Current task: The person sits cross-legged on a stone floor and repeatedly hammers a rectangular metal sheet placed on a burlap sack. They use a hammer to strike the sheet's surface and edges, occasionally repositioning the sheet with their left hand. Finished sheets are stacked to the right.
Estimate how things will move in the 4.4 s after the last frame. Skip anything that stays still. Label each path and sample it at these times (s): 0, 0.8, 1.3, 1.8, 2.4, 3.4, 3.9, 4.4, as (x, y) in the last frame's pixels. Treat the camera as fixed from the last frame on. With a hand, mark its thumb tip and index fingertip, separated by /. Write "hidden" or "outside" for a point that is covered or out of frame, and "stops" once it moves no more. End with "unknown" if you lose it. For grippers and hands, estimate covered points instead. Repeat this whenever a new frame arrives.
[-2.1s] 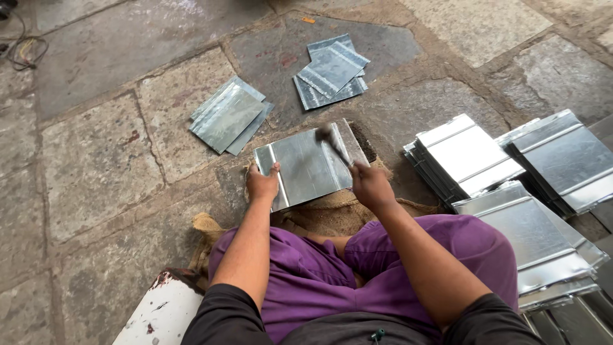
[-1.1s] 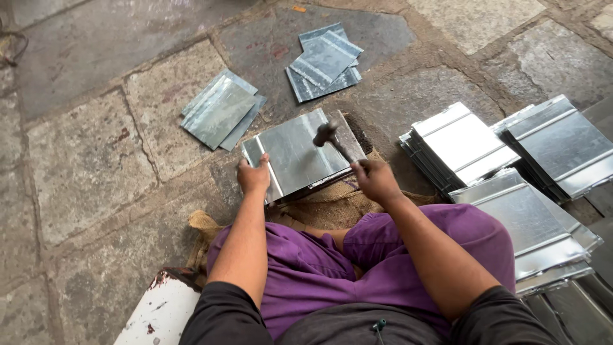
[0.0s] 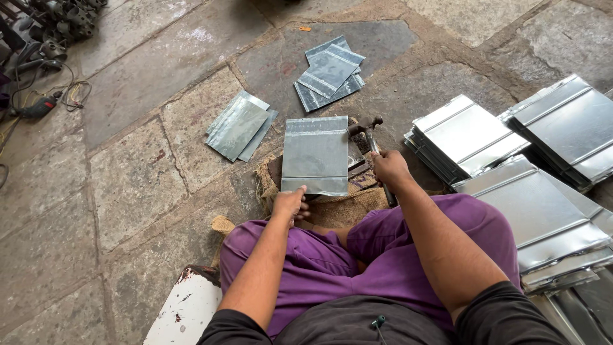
ribbed rectangular metal sheet: (315, 156) (320, 168) (323, 171) (305, 155) stops
hammer: (374, 147) (380, 142) (373, 134) (356, 123) (414, 88) (388, 51) (371, 99) (357, 140)
left hand: (306, 188)/(305, 199) (320, 195)/(314, 211) (301, 160)/(278, 160) (280, 149)/(263, 157) (280, 147)/(263, 153) (278, 152)/(268, 157) stops
right hand: (372, 154)/(373, 167) (377, 148)/(375, 156) (373, 155)/(377, 151) (364, 148)/(362, 124) (380, 123)/(386, 113) (382, 101)/(383, 101) (381, 128)/(381, 135) (365, 161)/(369, 157)

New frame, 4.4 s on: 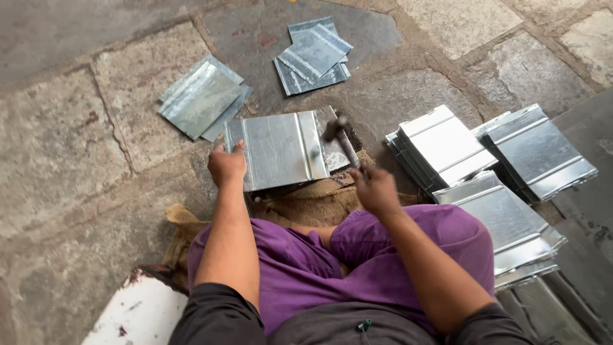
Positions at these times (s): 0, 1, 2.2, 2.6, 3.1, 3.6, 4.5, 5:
ribbed rectangular metal sheet: (277, 150) (273, 149) (275, 146) (277, 145) (280, 152) (279, 153) (293, 154) (293, 153)
hammer: (346, 148) (535, 144) (354, 159) (353, 156) (365, 131) (335, 137) (372, 141) (365, 127)
left hand: (242, 142)/(227, 150) (236, 144)/(228, 157) (239, 143)/(230, 156) (245, 143)/(232, 151) (248, 144)/(226, 150) (247, 145)/(228, 153) (243, 172)/(256, 156) (267, 152)/(236, 150)
right hand: (353, 171)/(355, 166) (459, 149)/(448, 145) (359, 181)/(359, 180) (362, 176)/(363, 181) (365, 150)/(362, 152) (348, 150)/(349, 151) (368, 149)/(364, 157) (366, 151)/(366, 151)

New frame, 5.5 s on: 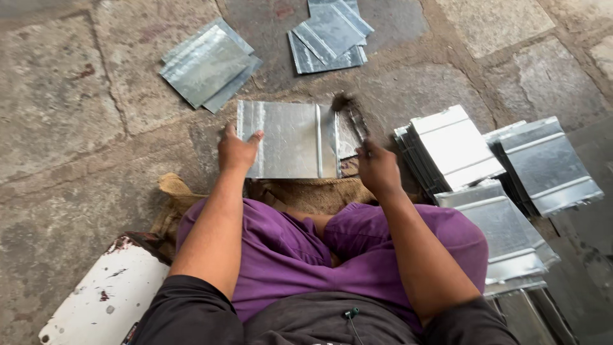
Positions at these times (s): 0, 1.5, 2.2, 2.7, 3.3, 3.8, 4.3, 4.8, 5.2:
ribbed rectangular metal sheet: (288, 140) (287, 135) (283, 137) (283, 135) (284, 131) (283, 130) stops
hammer: (356, 125) (360, 128) (394, 103) (396, 101) (379, 122) (420, 108) (422, 99) (420, 101) (383, 108)
left hand: (262, 133)/(232, 124) (257, 128)/(232, 123) (252, 130)/(229, 125) (252, 127)/(225, 123) (253, 124)/(230, 123) (250, 122)/(227, 121) (247, 120)/(224, 120) stops
right hand: (364, 143)/(368, 132) (364, 148)/(367, 139) (380, 141)/(382, 133) (381, 139)/(384, 131) (371, 148)/(374, 140) (399, 136)/(423, 115) (397, 130)/(426, 108) (398, 134)/(420, 112) (374, 138)/(392, 115)

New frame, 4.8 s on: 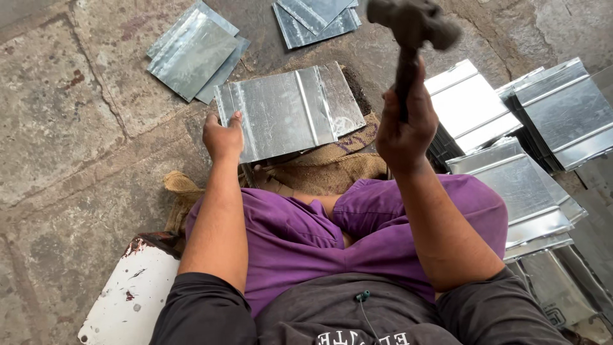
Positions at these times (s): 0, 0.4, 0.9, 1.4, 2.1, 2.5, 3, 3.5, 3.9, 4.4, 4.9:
hammer: (407, 59) (371, 75) (373, 71) (380, 68) (357, 99) (391, 83) (386, 89) (381, 98) (376, 82) (384, 89) (380, 98)
right hand: (390, 100)/(408, 72) (368, 108)/(381, 80) (370, 107)/(381, 80) (374, 105)/(394, 74) (356, 120)/(361, 96) (375, 113)/(385, 91) (372, 114)/(385, 90) (369, 118)/(379, 98) (369, 114)/(374, 95) (373, 119)/(378, 101) (369, 122)/(377, 102)

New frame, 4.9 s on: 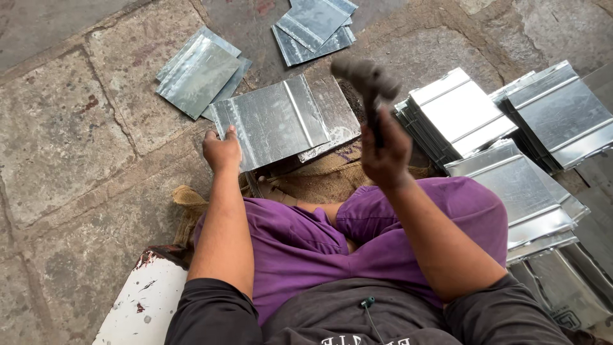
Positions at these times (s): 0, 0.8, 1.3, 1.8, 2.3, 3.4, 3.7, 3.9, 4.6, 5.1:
ribbed rectangular metal sheet: (271, 123) (270, 122) (269, 123) (267, 120) (270, 122) (271, 120) (272, 121) (272, 122) (261, 124) (290, 128)
hammer: (371, 104) (360, 97) (354, 99) (357, 94) (367, 102) (351, 131) (349, 133) (354, 134) (356, 118) (376, 110)
left hand: (232, 128)/(225, 136) (230, 129)/(222, 136) (230, 127)/(223, 135) (227, 126)/(222, 134) (229, 127)/(224, 137) (230, 126)/(226, 135) (233, 128)/(226, 137) (238, 128)/(218, 134) (226, 130)/(214, 133) (225, 145)/(228, 130)
right hand: (362, 127)/(368, 109) (360, 129)/(359, 118) (356, 130)/(357, 117) (357, 127)/(358, 116) (361, 134)/(362, 121) (352, 150)/(352, 141) (353, 154)/(354, 150) (357, 148)/(359, 145) (354, 126)/(357, 129) (369, 120)/(367, 127)

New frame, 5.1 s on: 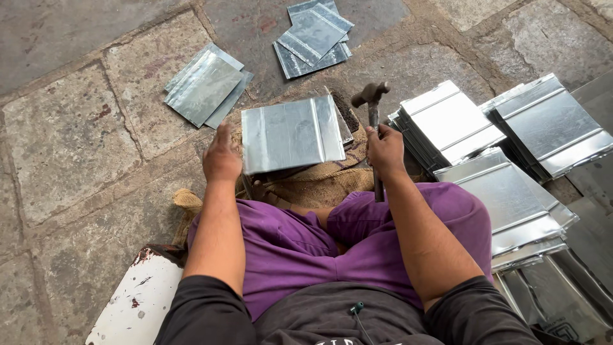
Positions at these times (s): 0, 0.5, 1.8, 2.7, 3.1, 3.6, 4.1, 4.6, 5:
ribbed rectangular metal sheet: (292, 134) (291, 134) (277, 122) (281, 132) (282, 136) (284, 140) (287, 142) (254, 98) (285, 122)
hammer: (374, 119) (346, 118) (350, 110) (354, 94) (358, 84) (346, 98) (339, 108) (362, 105) (377, 102)
left hand: (229, 148)/(233, 134) (257, 136)/(245, 143) (249, 130)/(234, 141) (253, 136)/(235, 145) (254, 141)/(233, 147) (255, 143)/(231, 150) (257, 143)/(240, 155) (239, 129)/(235, 125) (239, 139)/(234, 125)
right hand: (367, 128)/(365, 135) (349, 136)/(351, 134) (345, 134)/(345, 127) (347, 116)/(347, 113) (351, 111)/(350, 106) (342, 118)/(343, 112) (339, 123)/(342, 118) (357, 117)/(362, 116) (367, 113)/(367, 119)

